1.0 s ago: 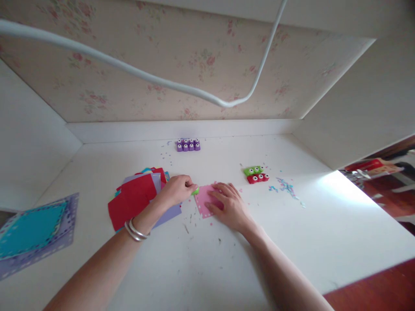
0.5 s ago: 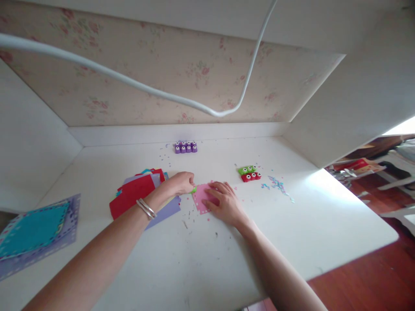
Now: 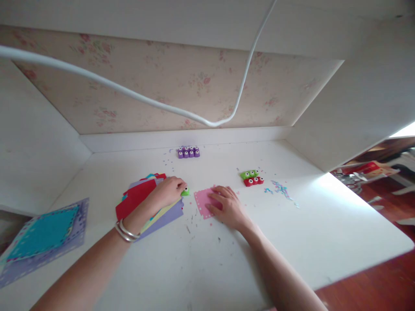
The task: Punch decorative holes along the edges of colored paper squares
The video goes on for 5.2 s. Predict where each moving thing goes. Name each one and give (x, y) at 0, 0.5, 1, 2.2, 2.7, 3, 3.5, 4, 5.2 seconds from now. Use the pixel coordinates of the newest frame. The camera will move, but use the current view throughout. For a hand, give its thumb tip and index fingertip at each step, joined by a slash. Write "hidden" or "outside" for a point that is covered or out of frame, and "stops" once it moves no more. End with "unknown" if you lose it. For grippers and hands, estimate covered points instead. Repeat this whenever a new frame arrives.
green craft punch: (185, 192) (197, 194) (215, 193) (240, 177) stops
pink paper square: (207, 202) (211, 202) (212, 203) (210, 201) (210, 201) (210, 201) (210, 202) (202, 218) (56, 232)
left hand: (186, 186)/(185, 191) (194, 196)/(202, 185) (202, 203)/(208, 191) (180, 213)/(186, 211) (181, 213)/(186, 211) (181, 214)/(186, 213) (154, 222)/(159, 216) (171, 228)/(172, 214) (80, 229)/(79, 216)
right hand: (209, 205)/(207, 196) (213, 200)/(208, 190) (221, 192)/(217, 187) (241, 169)/(243, 171) (236, 171)/(240, 174) (246, 156)/(245, 162) (217, 202)/(215, 188) (209, 206)/(204, 195) (202, 203)/(200, 207)

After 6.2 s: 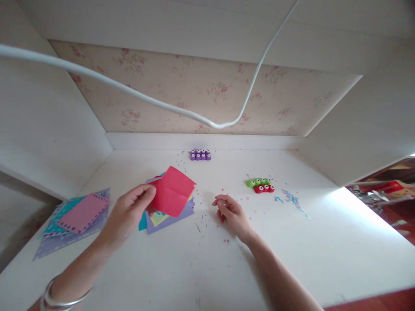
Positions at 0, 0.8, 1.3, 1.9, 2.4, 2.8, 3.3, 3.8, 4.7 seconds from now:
red paper square: (175, 198) (215, 203) (224, 196) (226, 190) (226, 190) (222, 192) (218, 195) stops
purple craft punch: (193, 157) (193, 157) (193, 157) (190, 162) (205, 201) (207, 205) (207, 206) stops
right hand: (219, 200)/(215, 200) (231, 193)/(223, 200) (231, 192)/(231, 186) (228, 195)/(229, 189) (226, 197)/(228, 188) (223, 200)/(224, 190) (221, 203)/(220, 192) (223, 205)/(220, 192) (222, 206)/(218, 197)

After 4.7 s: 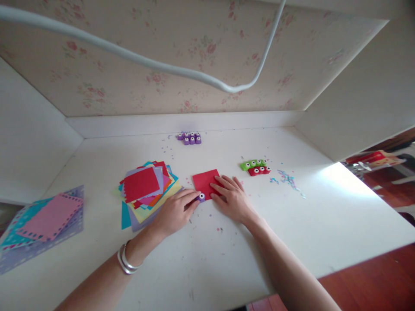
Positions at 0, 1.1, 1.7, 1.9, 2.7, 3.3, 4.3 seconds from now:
red paper square: (207, 184) (208, 185) (208, 186) (208, 186) (210, 188) (210, 185) (223, 172)
purple craft punch: (201, 198) (201, 197) (187, 200) (189, 189) (242, 160) stops
purple craft punch: (187, 141) (187, 141) (187, 141) (187, 141) (187, 141) hidden (188, 155)
left hand: (198, 201)/(204, 193) (204, 197)/(201, 197) (191, 205)/(190, 195) (194, 192)/(195, 185) (241, 159)/(244, 159) (198, 139)/(202, 139) (192, 157)/(191, 153)
right hand: (214, 194)/(210, 185) (215, 195)/(210, 185) (218, 195)/(211, 186) (218, 196)/(211, 187) (217, 194)/(211, 186) (214, 189)/(221, 172) (226, 178)/(226, 174)

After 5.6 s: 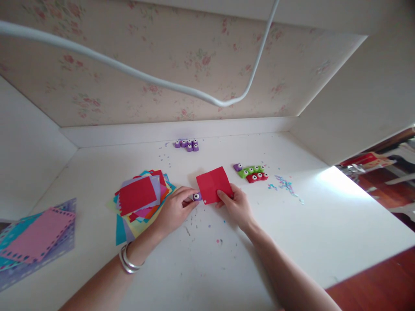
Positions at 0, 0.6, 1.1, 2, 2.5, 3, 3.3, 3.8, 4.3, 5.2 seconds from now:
red paper square: (215, 186) (215, 186) (209, 187) (207, 189) (208, 189) (209, 190) stops
purple craft punch: (197, 198) (198, 198) (200, 199) (201, 200) (201, 200) (201, 201) (199, 201) (189, 202) (203, 178) (248, 159)
left hand: (198, 201)/(199, 194) (198, 201)/(199, 194) (200, 203)/(202, 194) (199, 201)/(204, 197) (199, 195)/(201, 195) (203, 197)/(199, 200) (203, 200)/(200, 198) (194, 199)/(192, 201) (204, 181)/(206, 175) (245, 157)/(247, 160)
right hand: (219, 191)/(218, 188) (220, 191)/(218, 190) (218, 194)/(221, 176) (214, 200)/(210, 195) (215, 200)/(211, 195) (215, 200)/(211, 196) (215, 200)/(211, 196) (216, 200)/(211, 196) (216, 200)/(212, 196) (215, 198)/(213, 192)

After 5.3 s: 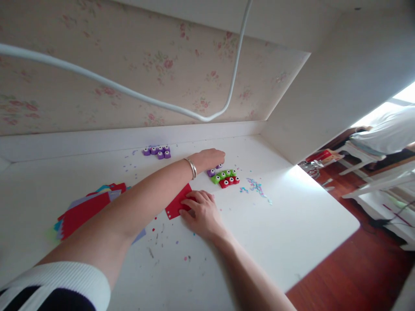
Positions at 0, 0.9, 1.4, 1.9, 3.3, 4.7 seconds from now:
purple craft punch: (161, 155) (161, 155) (161, 155) (152, 159) (165, 208) (166, 209)
left hand: (216, 164)/(219, 166) (205, 166)/(213, 164) (154, 156)/(160, 151) (150, 161)/(155, 160) (161, 214)/(162, 204) (163, 215)/(165, 205)
right hand: (182, 210)/(181, 204) (183, 210)/(181, 204) (183, 205)/(192, 186) (192, 200)/(191, 198) (179, 208)/(181, 197) (176, 214)/(176, 200)

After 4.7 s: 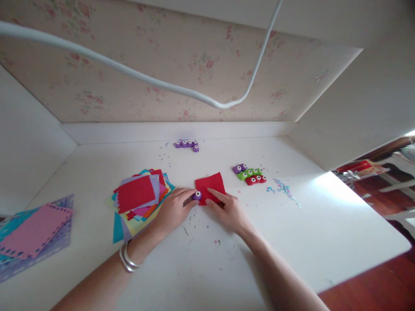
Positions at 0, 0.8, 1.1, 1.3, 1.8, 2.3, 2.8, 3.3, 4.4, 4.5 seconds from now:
purple craft punch: (197, 196) (198, 197) (198, 197) (199, 197) (199, 197) (199, 197) (199, 197) (199, 198) (189, 196) (189, 197)
left hand: (197, 201)/(199, 192) (196, 198)/(200, 192) (195, 199)/(199, 192) (195, 199)/(200, 193) (195, 199)/(200, 193) (195, 199)/(200, 194) (194, 199)/(200, 195) (201, 193)/(202, 195) (193, 198)/(193, 191) (191, 200)/(192, 194)

